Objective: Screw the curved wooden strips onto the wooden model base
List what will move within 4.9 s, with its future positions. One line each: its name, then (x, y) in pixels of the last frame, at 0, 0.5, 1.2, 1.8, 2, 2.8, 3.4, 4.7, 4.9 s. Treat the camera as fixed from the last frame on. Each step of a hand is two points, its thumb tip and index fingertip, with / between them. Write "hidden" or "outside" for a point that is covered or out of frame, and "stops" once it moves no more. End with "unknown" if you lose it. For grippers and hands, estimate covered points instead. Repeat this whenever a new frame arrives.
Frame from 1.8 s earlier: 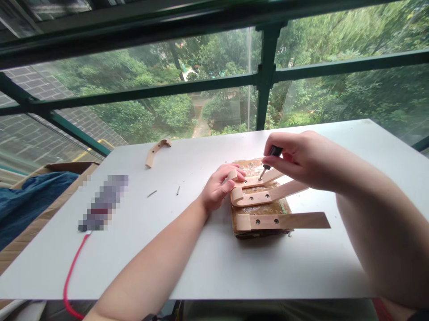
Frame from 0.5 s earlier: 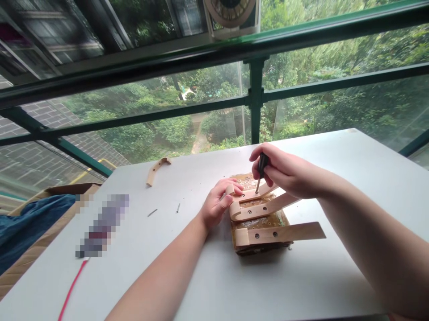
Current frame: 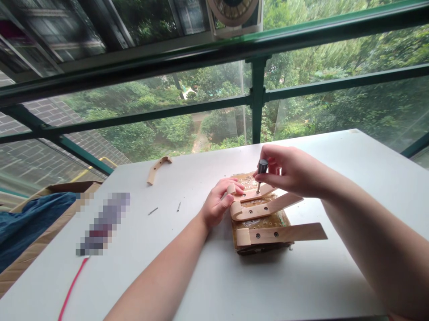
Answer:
right hand: (258, 179)/(267, 172) (258, 173)/(264, 172) (254, 172)/(257, 174) (254, 175)/(255, 174) (256, 173)/(256, 173) (259, 174)/(262, 169) (259, 170)/(257, 163) (266, 175)/(258, 168) (264, 173)/(259, 167)

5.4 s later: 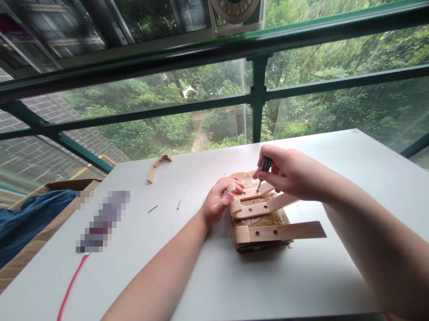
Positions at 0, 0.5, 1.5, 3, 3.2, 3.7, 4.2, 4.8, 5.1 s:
right hand: (261, 176)/(264, 172) (258, 171)/(266, 167) (257, 172)/(258, 165) (261, 175)/(257, 172) (267, 175)/(257, 172) (262, 174)/(253, 168) (257, 176)/(257, 172) stops

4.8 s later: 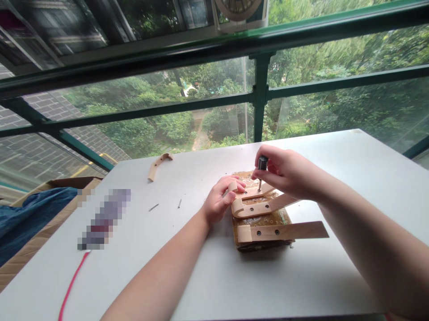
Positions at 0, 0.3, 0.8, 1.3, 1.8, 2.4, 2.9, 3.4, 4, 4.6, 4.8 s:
right hand: (256, 176)/(262, 172) (256, 176)/(262, 172) (256, 176)/(258, 175) (255, 179)/(256, 179) (270, 169)/(249, 159) (270, 169)/(250, 160) (261, 170)/(265, 169) (256, 170)/(272, 168) (263, 170)/(257, 170) (264, 166)/(254, 161) (259, 171)/(261, 170)

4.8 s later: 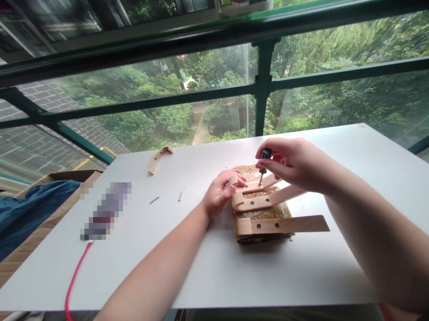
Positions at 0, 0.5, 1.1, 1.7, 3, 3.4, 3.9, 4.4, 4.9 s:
right hand: (260, 164)/(262, 164) (255, 168)/(256, 168) (263, 167)/(259, 167) (258, 168)/(273, 164) (261, 170)/(274, 163) (262, 164)/(269, 164) (266, 169)/(258, 165) (261, 171)/(265, 165) (254, 167)/(252, 160)

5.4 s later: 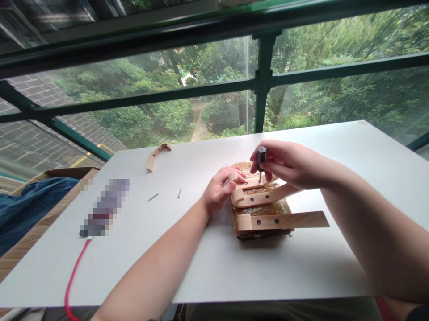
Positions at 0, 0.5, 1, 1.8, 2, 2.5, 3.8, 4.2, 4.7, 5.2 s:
right hand: (262, 167)/(256, 165) (260, 163)/(261, 154) (258, 168)/(252, 154) (259, 163)/(276, 158) (260, 161)/(276, 158) (256, 161)/(262, 161) (262, 172)/(268, 167) (258, 164)/(262, 160) (264, 163)/(257, 161) (258, 170)/(268, 164)

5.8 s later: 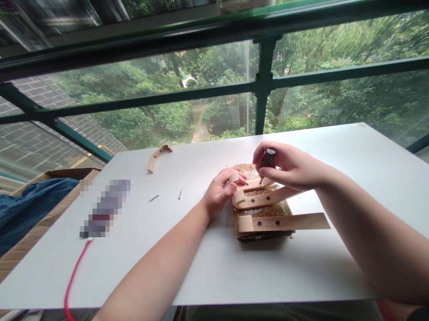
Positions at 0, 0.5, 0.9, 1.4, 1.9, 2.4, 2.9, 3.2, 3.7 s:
right hand: (262, 174)/(257, 167) (260, 172)/(264, 165) (258, 169)/(273, 161) (263, 168)/(261, 162) (274, 162)/(254, 159) (264, 165)/(266, 166) (261, 158)/(257, 158) (266, 170)/(257, 173) (268, 166)/(261, 165)

